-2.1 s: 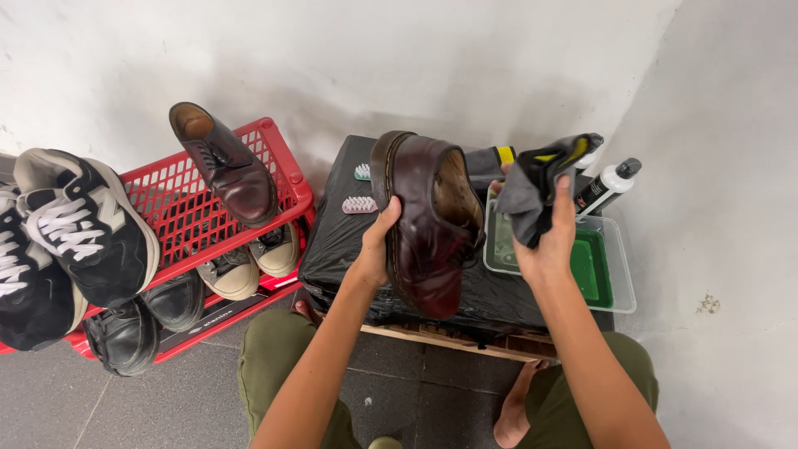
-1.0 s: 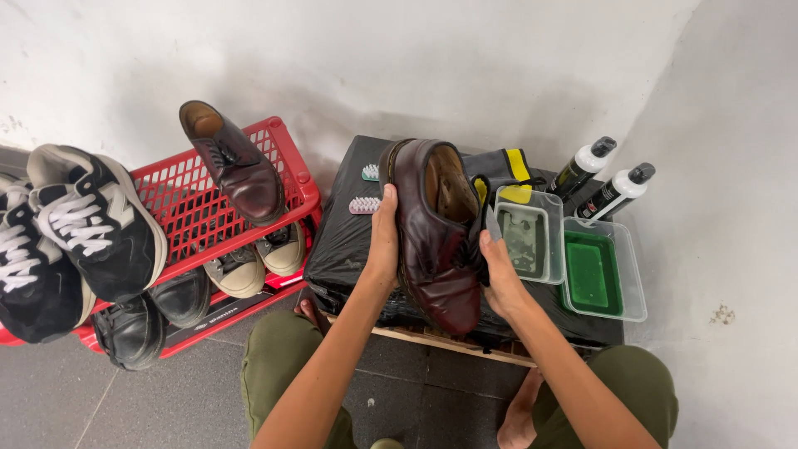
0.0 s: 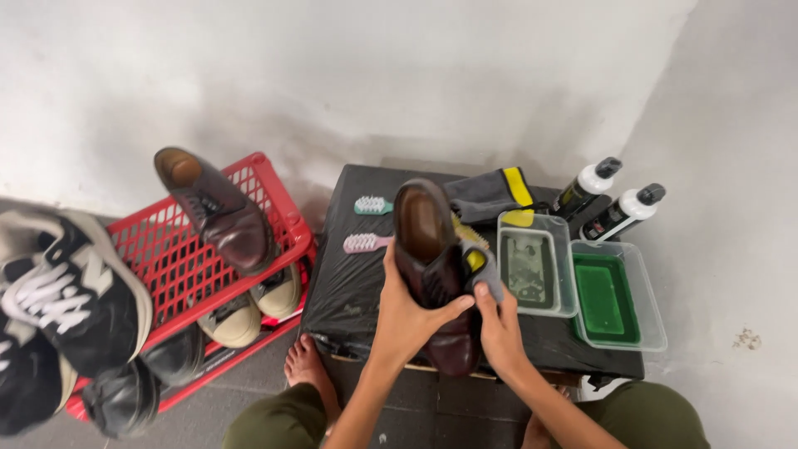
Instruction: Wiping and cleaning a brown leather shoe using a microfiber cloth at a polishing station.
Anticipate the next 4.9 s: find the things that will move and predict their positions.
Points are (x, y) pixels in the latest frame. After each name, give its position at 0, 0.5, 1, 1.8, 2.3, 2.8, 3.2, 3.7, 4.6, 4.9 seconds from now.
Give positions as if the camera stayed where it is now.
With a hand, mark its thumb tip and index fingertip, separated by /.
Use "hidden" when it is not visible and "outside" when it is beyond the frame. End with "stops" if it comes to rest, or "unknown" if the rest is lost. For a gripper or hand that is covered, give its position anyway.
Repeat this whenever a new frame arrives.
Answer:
brown leather shoe: (436, 272) (441, 261) (479, 255) (485, 222) (499, 228) (481, 260) (483, 259) (440, 236) (410, 234) (409, 234)
gray and yellow microfiber cloth: (478, 262) (505, 248) (511, 202) (531, 177) (558, 206) (552, 207) (564, 197) (474, 243) (562, 197) (568, 233)
left hand: (467, 296)/(395, 232) (444, 264)/(400, 228) (487, 259)/(467, 225) (486, 292)/(449, 199) (492, 298)/(461, 206) (464, 252)/(445, 223) (481, 251)/(451, 223) (414, 204)/(444, 210) (358, 207)/(392, 202) (359, 210)/(391, 201)
right hand: (478, 284)/(479, 308) (502, 261)/(486, 223) (506, 224)/(496, 183) (527, 187)/(510, 152) (531, 219)/(550, 183) (525, 238)/(532, 204) (554, 223)/(541, 174) (472, 277)/(448, 267) (632, 194)/(591, 199) (616, 210)/(568, 222)

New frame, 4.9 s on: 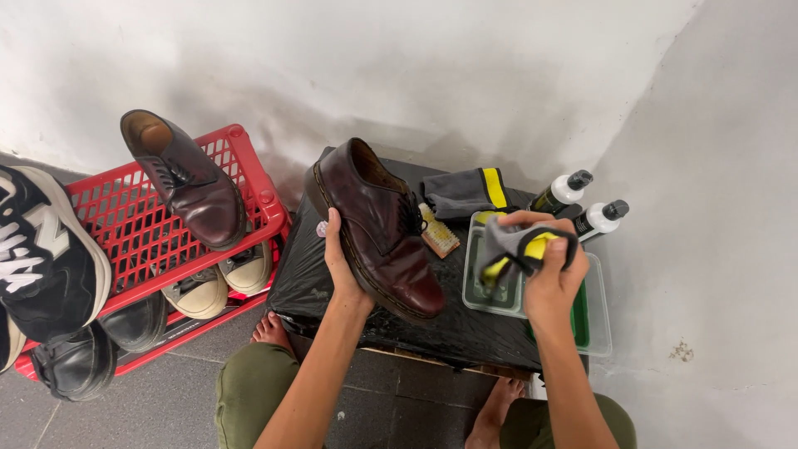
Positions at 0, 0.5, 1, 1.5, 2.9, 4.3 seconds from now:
brown leather shoe: (377, 231) (379, 234) (384, 235) (383, 237) (341, 218) (349, 219)
gray and yellow microfiber cloth: (524, 249) (489, 256) (474, 231) (461, 239) (381, 292) (390, 291)
left hand: (327, 203)/(363, 195) (331, 201)/(368, 197) (340, 199)/(375, 195) (339, 203)/(375, 200) (305, 217)/(342, 189) (338, 218)/(351, 190)
right hand: (568, 234)/(526, 238) (554, 216)/(513, 233) (502, 234)/(490, 213) (446, 243)/(482, 210) (387, 265)/(403, 217) (364, 311)/(396, 221)

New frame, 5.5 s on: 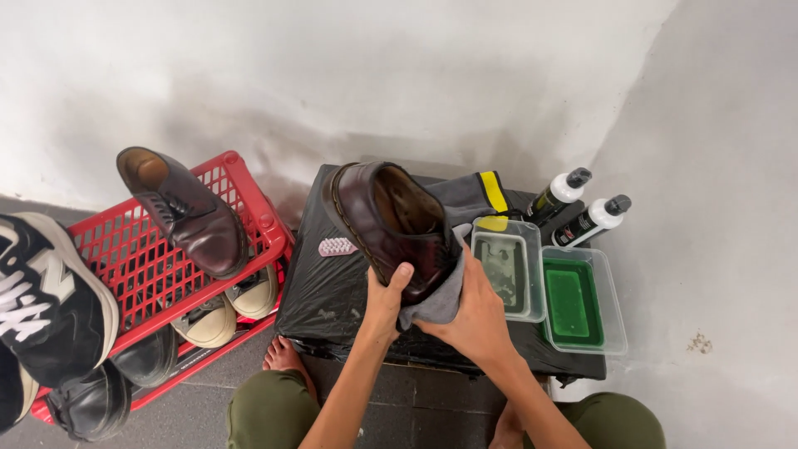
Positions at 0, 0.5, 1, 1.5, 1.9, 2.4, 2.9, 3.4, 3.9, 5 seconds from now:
brown leather shoe: (397, 233) (400, 245) (414, 234) (399, 234) (419, 257) (454, 282) (456, 274) (444, 263) (405, 226) (403, 233)
gray and yellow microfiber cloth: (439, 293) (440, 316) (448, 304) (437, 301) (479, 277) (477, 296) (474, 273) (488, 261) (463, 278) (431, 318)
left hand: (415, 258)/(382, 245) (396, 278)/(387, 260) (414, 263)/(401, 227) (427, 249)/(359, 224) (413, 256)/(379, 213) (435, 277)/(430, 229) (464, 268)/(435, 227) (444, 241)/(412, 212) (398, 240)/(391, 211) (361, 251)/(375, 222)
right hand: (412, 319)/(459, 237) (422, 342)/(455, 250) (429, 330)/(460, 249) (423, 327)/(455, 247) (460, 302)/(479, 252) (446, 322)/(453, 264) (457, 273)/(475, 245) (502, 238)/(477, 247) (440, 318)/(435, 278) (419, 325)/(421, 262)

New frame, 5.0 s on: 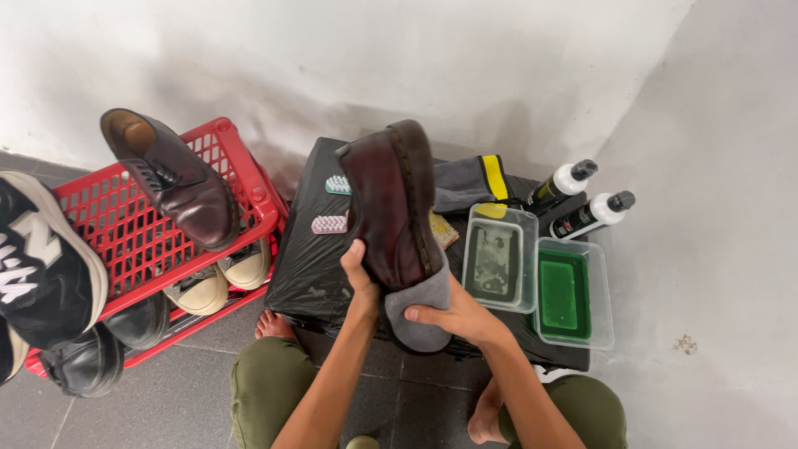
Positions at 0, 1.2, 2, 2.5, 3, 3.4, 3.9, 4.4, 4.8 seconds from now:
brown leather shoe: (397, 218) (392, 213) (457, 272) (419, 245) (398, 239) (419, 252) (423, 248) (401, 248) (388, 248)
gray and yellow microfiber cloth: (419, 308) (426, 286) (512, 232) (478, 247) (472, 286) (531, 244) (464, 280) (512, 241) (461, 259)
left hand: (352, 235)/(369, 205) (394, 225)/(354, 189) (450, 297)/(438, 237) (408, 245)/(391, 210) (381, 225)/(379, 206) (379, 221)/(423, 222) (401, 233)/(398, 211) (350, 217)/(406, 217) (361, 214)/(408, 213)
right hand: (407, 314)/(413, 250) (417, 263)/(415, 249) (496, 266)/(493, 227) (470, 272)/(472, 243) (497, 269)/(460, 279) (590, 259)/(561, 230) (441, 271)/(444, 235) (557, 269)/(536, 241) (435, 288)/(428, 270)

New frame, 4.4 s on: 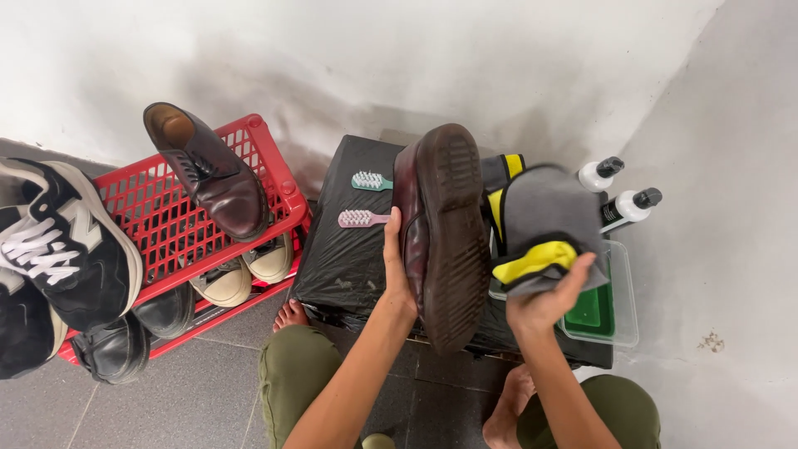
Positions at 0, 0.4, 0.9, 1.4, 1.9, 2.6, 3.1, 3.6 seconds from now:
brown leather shoe: (440, 234) (432, 232) (486, 220) (415, 208) (412, 216) (490, 221) (456, 208) (474, 239)
gray and yellow microfiber cloth: (546, 232) (498, 247) (539, 251) (459, 245) (553, 262) (560, 243) (490, 264) (574, 227)
left hand: (396, 202)/(443, 207) (411, 196)/(448, 201) (498, 256)/(434, 189) (437, 196)/(383, 201) (394, 198)/(419, 207) (504, 262)/(443, 192) (453, 251)/(405, 188) (472, 260)/(442, 216)
right hand: (593, 258)/(569, 233) (473, 274)/(464, 258) (519, 243)/(537, 234) (483, 292)/(452, 236) (574, 236)/(548, 231) (561, 237)/(568, 240) (474, 284)/(456, 285) (596, 247)/(584, 222)

